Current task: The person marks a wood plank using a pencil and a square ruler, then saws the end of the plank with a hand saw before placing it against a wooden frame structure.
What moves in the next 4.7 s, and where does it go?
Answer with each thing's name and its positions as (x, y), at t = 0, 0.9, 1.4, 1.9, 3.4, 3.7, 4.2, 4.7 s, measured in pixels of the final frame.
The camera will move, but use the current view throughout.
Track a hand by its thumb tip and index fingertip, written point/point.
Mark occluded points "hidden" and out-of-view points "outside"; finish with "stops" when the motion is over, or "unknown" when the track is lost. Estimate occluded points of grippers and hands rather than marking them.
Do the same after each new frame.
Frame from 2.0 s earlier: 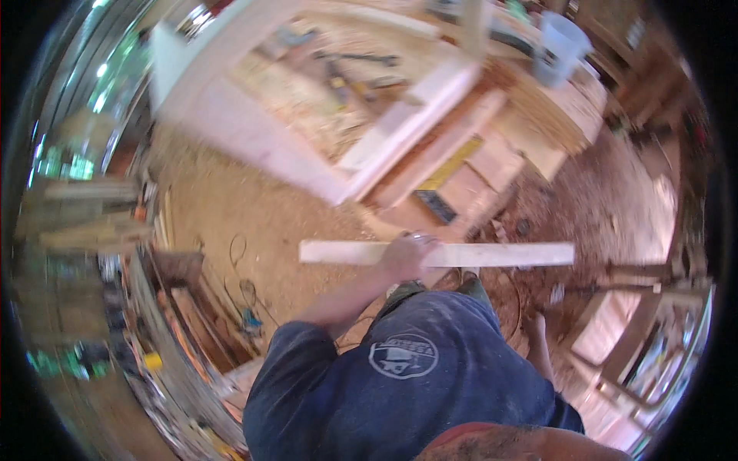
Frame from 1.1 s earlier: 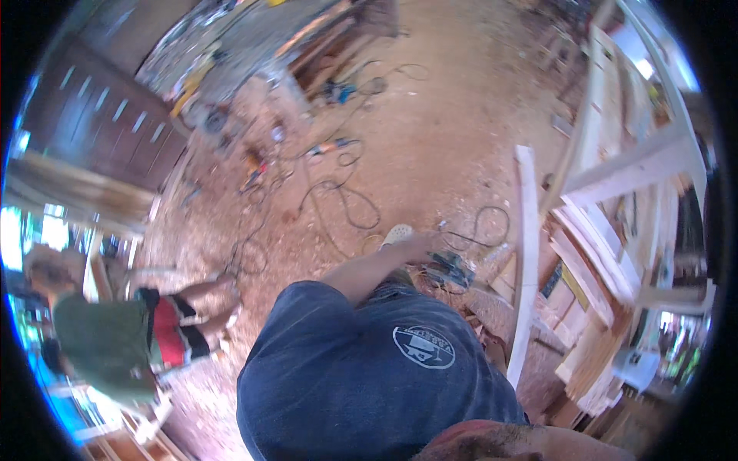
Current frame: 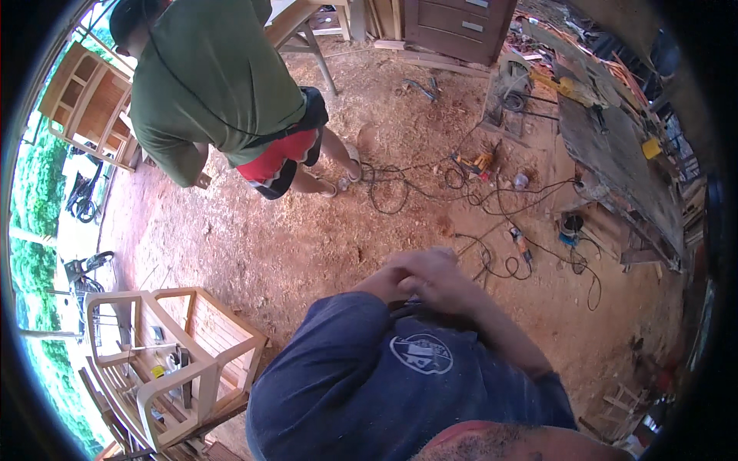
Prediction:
hand saw with dark wooden handle: hidden hidden hidden (175, 87) (175, 87) (179, 83) (177, 73) (113, 103)
left hand: (449, 271)/(448, 261) (437, 177)/(426, 177) (357, 276)/(351, 280) (340, 293)/(341, 295) (176, 197)/(180, 198) (174, 223)/(177, 226) (170, 204)/(174, 205) (180, 197)/(184, 198)
right hand: (407, 289)/(398, 264) (504, 200)/(506, 203) (437, 158)/(440, 162) (354, 205)/(357, 202) (170, 98)/(181, 94) (180, 104)/(194, 93) (181, 79)/(187, 77) (114, 110)/(122, 103)

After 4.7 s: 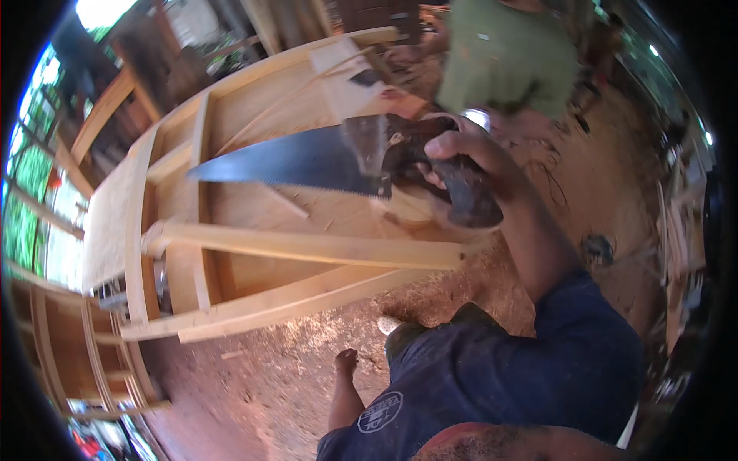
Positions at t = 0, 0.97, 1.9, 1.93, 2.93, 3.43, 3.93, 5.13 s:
long pale wood plank: hidden (663, 232) (663, 232) (663, 232) (653, 202) (634, 137) (666, 184) (663, 216)
hand saw with dark wooden handle: (346, 159) (670, 255) (588, 301) (588, 301) (611, 274) (620, 262) (612, 265) (617, 229)
left hand: (357, 349)/(356, 347) (527, 270)/(520, 265) (633, 213)/(627, 216) (639, 215)/(633, 219) (653, 210)/(651, 212) (636, 152)/(631, 149) (649, 174)/(651, 171) (628, 87)/(627, 85)
right hand: (434, 148)/(414, 138) (654, 271)/(654, 267) (583, 298)/(579, 307) (584, 298)/(580, 306) (597, 282)/(594, 284) (617, 262)/(614, 269) (610, 261)/(606, 269) (616, 227)/(614, 231)

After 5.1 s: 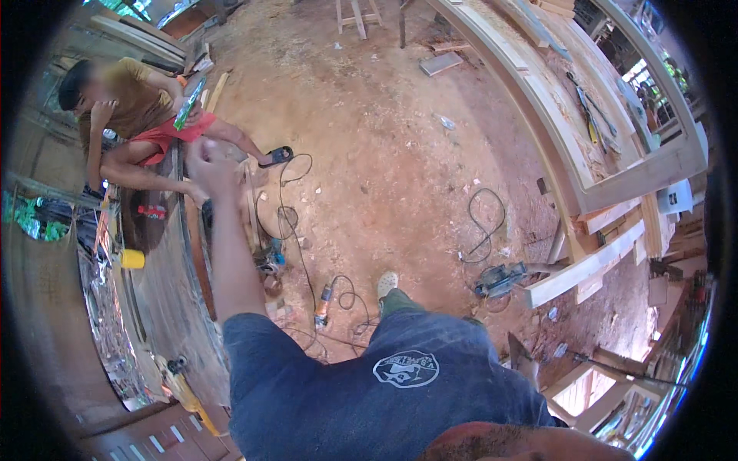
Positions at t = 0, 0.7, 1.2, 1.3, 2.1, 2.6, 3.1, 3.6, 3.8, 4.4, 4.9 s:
hand saw with dark wooden handle: (520, 355) (472, 350) (478, 337) (471, 320) (399, 224) (414, 225) (443, 220) (458, 235) (463, 240) (438, 238) (390, 230)
green snack packet: (190, 101) (186, 123) (190, 123) (244, 133) (419, 259) (430, 279) (448, 288) (453, 280) (449, 282) (445, 285) (448, 274)
left hand: (223, 136)/(217, 131) (185, 107)/(180, 114) (209, 139)/(200, 137) (258, 166)/(251, 159) (394, 276)/(398, 272) (381, 307)/(386, 301) (396, 304)/(407, 278) (413, 284)/(426, 267) (405, 280)/(421, 261) (421, 309)/(423, 278) (413, 293)/(415, 269)
right hand: (517, 356)/(518, 359) (470, 362)/(473, 365) (470, 345)/(482, 336) (461, 328)/(474, 313) (409, 274)/(430, 237) (423, 292)/(448, 252) (446, 290)/(479, 252) (427, 297)/(467, 249) (440, 291)/(481, 250) (433, 298)/(456, 249) (414, 296)/(423, 241)

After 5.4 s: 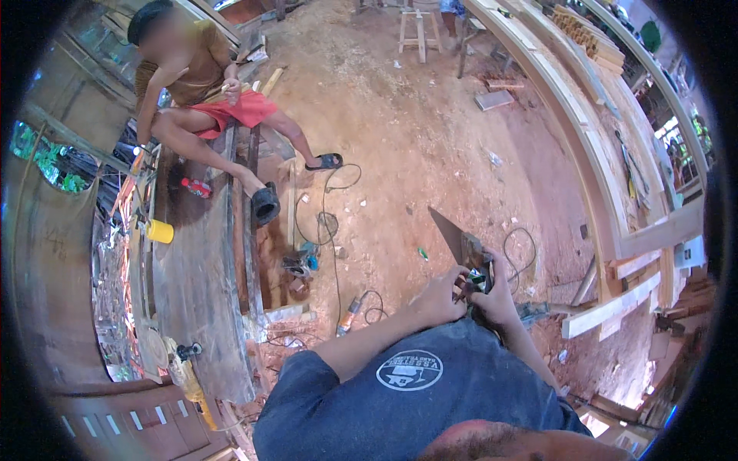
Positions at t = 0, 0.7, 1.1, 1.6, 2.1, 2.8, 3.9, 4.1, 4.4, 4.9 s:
long pale wood plank: (616, 307) (616, 307) (616, 307) (616, 307) (616, 307) (616, 307) (591, 305) (596, 303) (620, 296) (623, 294)
hand saw with dark wooden handle: (461, 245) (435, 210) (377, 193) (332, 146) hidden hidden (568, 403) (592, 407) (608, 398) (603, 398)
green snack packet: (473, 284) (425, 257) (402, 238) (372, 198) (354, 191) stops
round yellow biscuit: hidden hidden (384, 229) (331, 185) (348, 191) outside hidden hidden hidden hidden
left hand: (466, 303)/(466, 272) (442, 251)/(442, 243) (385, 229)/(379, 227) (326, 183)/(326, 182) (322, 202)/(328, 172) (572, 370)/(579, 353) (612, 300)/(609, 289) (612, 291)/(607, 278) (608, 302)/(606, 283) (609, 305)/(601, 296)
right hand: (470, 297)/(483, 251) (435, 237)/(432, 204) (381, 215)/(378, 187) (330, 165)/(345, 144) (413, 242)/(420, 222) (444, 395)/(464, 393) (557, 420)/(555, 420) (578, 418)/(578, 419) (592, 415)/(593, 413) (588, 414)/(589, 412)

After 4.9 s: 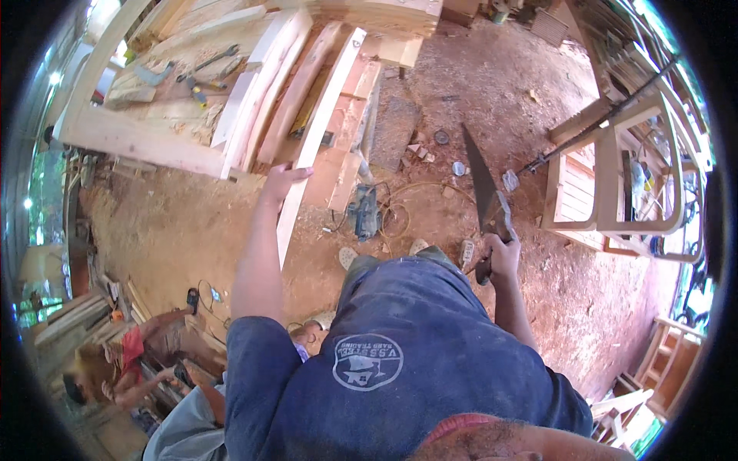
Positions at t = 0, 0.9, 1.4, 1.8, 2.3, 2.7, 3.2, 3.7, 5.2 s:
long pale wood plank: (314, 138) (258, 146) (282, 195) (300, 137) (311, 149) (277, 142) (284, 142) (253, 185) (259, 171)
hand saw with dark wooden handle: (488, 196) (466, 158) (474, 182) (462, 193) (477, 198) (456, 184) (472, 209) (478, 150) (237, 264)
left hand: (310, 172)/(304, 173) (278, 133)/(266, 120) (288, 228)/(265, 201) (297, 187)/(257, 159) (315, 194)/(275, 165) (282, 191)/(268, 169) (283, 186)/(276, 174) (262, 232)/(251, 224) (273, 196)/(268, 190)
right hand: (489, 235)/(491, 228) (491, 181)/(491, 183) (484, 214)/(484, 212) (475, 230)/(476, 230) (482, 244)/(485, 236) (472, 232)/(475, 220) (477, 260)/(481, 249) (487, 217)/(490, 209) (296, 301)/(277, 257)

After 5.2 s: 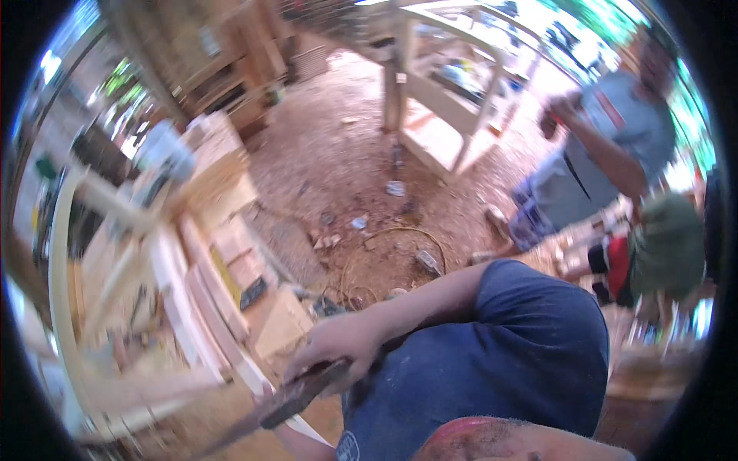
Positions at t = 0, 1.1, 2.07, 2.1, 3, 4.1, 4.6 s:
long pale wood plank: (240, 360) (241, 340) (259, 379) (258, 380) (241, 347) (273, 357) (245, 341)
hand saw with dark wooden handle: (277, 409) (288, 381) (292, 351) (291, 351) (306, 192) (235, 268) (237, 283)
left hand: (267, 367)/(259, 367) (259, 395)/(259, 397) (255, 384)/(268, 397) (256, 385)/(267, 399) (251, 374)/(261, 381) (305, 409)/(291, 427) (289, 371)/(274, 383)
right hand: (334, 395)/(295, 382) (335, 384)/(303, 370) (346, 330)/(321, 315) (347, 331)/(321, 315) (419, 192)/(400, 201) (277, 308)/(270, 307) (280, 301)/(274, 291)

